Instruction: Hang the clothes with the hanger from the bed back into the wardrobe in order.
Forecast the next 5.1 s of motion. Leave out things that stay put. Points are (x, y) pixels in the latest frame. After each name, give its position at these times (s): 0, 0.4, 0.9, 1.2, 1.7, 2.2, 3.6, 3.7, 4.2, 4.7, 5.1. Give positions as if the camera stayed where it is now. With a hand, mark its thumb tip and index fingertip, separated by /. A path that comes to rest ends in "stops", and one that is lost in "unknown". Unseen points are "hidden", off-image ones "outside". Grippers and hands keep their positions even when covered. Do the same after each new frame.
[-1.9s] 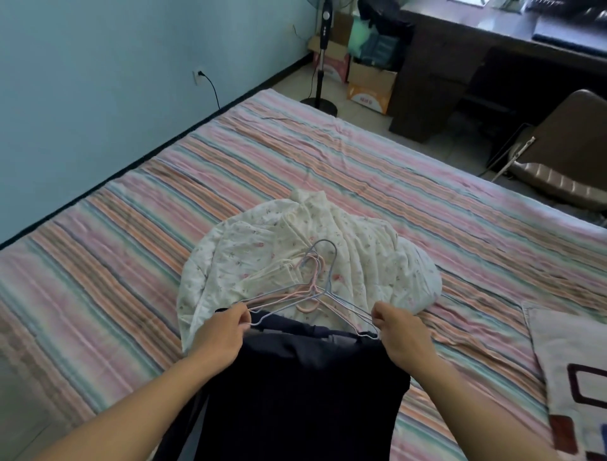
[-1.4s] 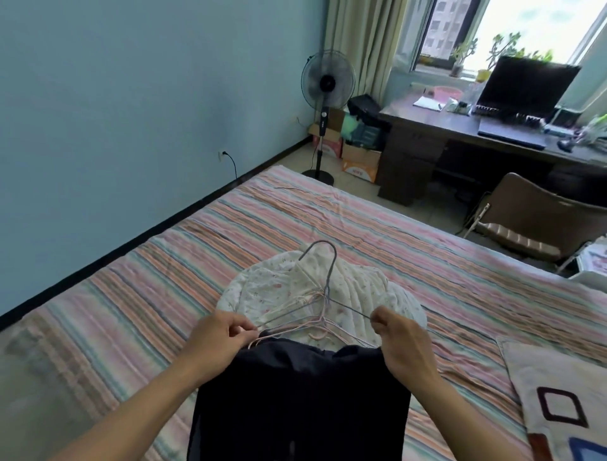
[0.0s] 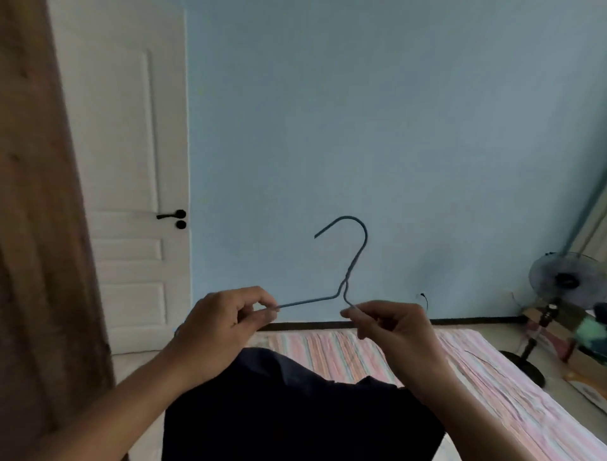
black trousers with grey stripe on blue hanger: (303, 404) (232, 427) outside outside hidden hidden hidden hidden hidden hidden hidden
left hand: (276, 310)/(278, 310) (197, 322)/(202, 318) outside unknown
right hand: (348, 310)/(343, 314) (265, 308)/(261, 313) outside unknown

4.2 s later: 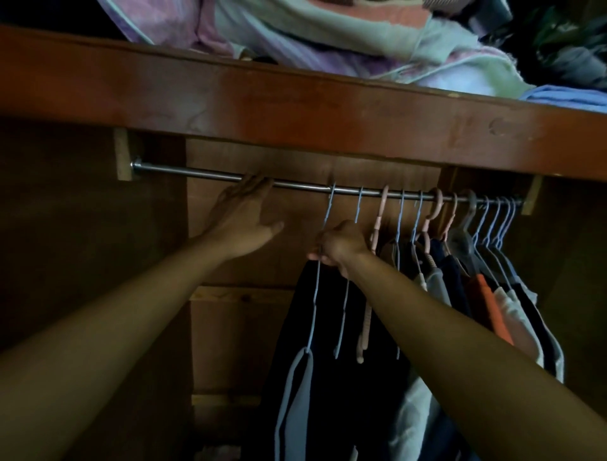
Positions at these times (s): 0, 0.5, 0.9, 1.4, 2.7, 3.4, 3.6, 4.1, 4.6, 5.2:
black trousers with grey stripe on blue hanger: (294, 366) (291, 387) (291, 387) (291, 387) hidden hidden hidden hidden hidden hidden
left hand: (282, 218)/(270, 170) (298, 225)/(290, 199) (343, 258)/(336, 247) (487, 418)/(478, 339) unknown
right hand: (324, 240)/(318, 241) (349, 247)/(348, 256) (381, 299)/(382, 296) (541, 443)/(527, 405) unknown

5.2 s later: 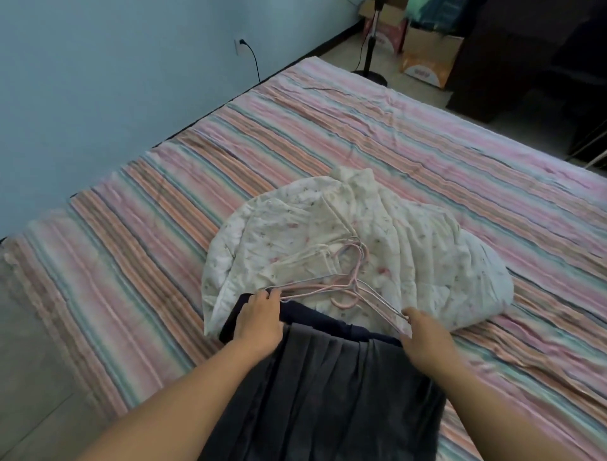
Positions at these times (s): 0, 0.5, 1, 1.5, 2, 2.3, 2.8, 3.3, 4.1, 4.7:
grey pleated trousers on pink hanger: (332, 385) (333, 435) hidden hidden hidden hidden hidden hidden hidden hidden
left hand: (280, 319)/(279, 291) (274, 306)/(272, 311) (158, 409)/(156, 425) unknown
right hand: (399, 333)/(401, 313) (430, 351)/(427, 360) outside unknown

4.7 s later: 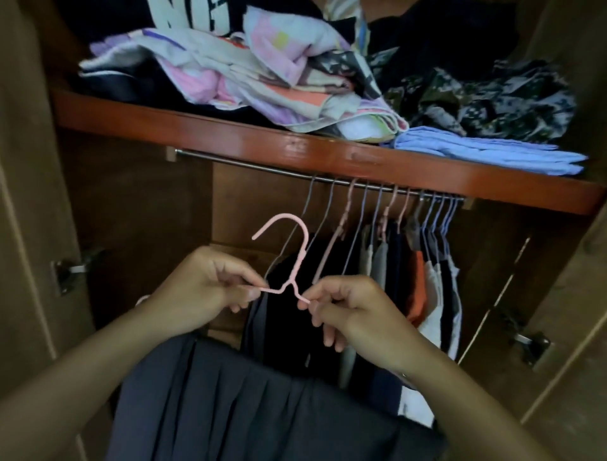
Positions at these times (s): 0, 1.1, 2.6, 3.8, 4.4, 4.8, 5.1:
grey pleated trousers on pink hanger: (256, 404) (215, 316) (231, 296) (231, 296) hidden hidden hidden
left hand: (258, 289)/(267, 289) (218, 197)/(223, 167) (252, 206)/(253, 188) (480, 386)/(476, 332) outside unknown
right hand: (314, 305)/(301, 311) (239, 228)/(234, 226) (286, 227)/(281, 224) (506, 413)/(507, 382) outside unknown

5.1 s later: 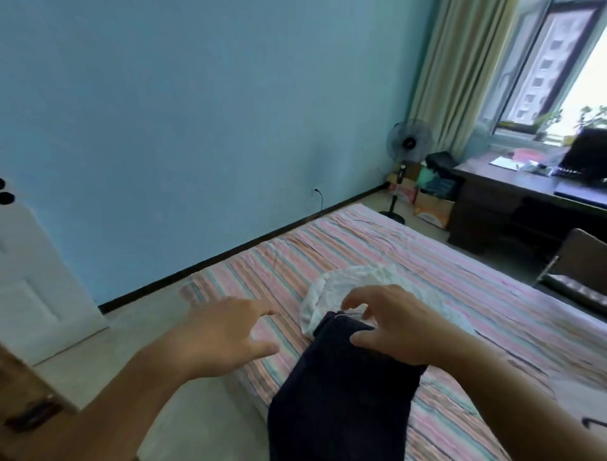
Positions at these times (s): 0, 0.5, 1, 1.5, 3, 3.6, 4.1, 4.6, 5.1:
black trousers on blue hanger: (346, 390) (346, 390) (346, 390) (352, 389) (356, 350) (302, 290) (199, 309) (66, 431) outside
left hand: (284, 344)/(280, 302) (371, 291)/(365, 282) (372, 292)/(370, 289) (356, 310)/(355, 308) (342, 290)/(345, 285) (260, 237)/(255, 238) (89, 220)/(92, 212) outside unknown
right hand: (350, 334)/(337, 306) (446, 314)/(439, 299) (436, 316)/(432, 310) (417, 334)/(414, 330) (408, 302)/(414, 307) (365, 228)/(361, 226) (219, 203)/(217, 205) outside unknown

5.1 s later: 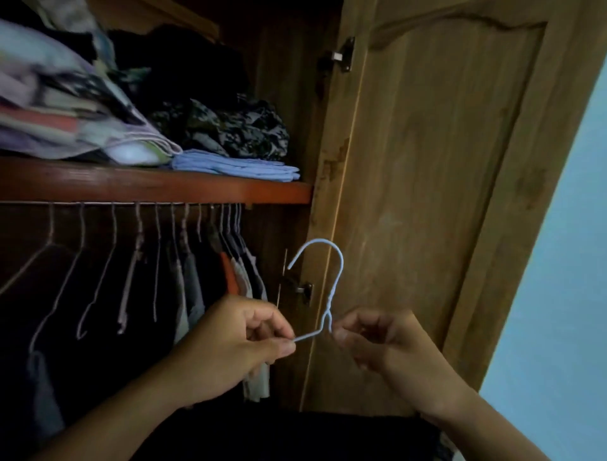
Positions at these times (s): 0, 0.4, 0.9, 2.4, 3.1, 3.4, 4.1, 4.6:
black trousers on blue hanger: (289, 432) outside outside outside outside outside stops
left hand: (295, 344)/(297, 339) (142, 345)/(136, 354) outside outside outside outside (33, 279)/(32, 256) (180, 306)/(186, 289)
right hand: (333, 332)/(331, 340) (184, 329)/(182, 340) (5, 365)/outside outside (10, 251)/(7, 246) (13, 257)/(13, 252) (77, 297)/(79, 283) (234, 306)/(230, 296)

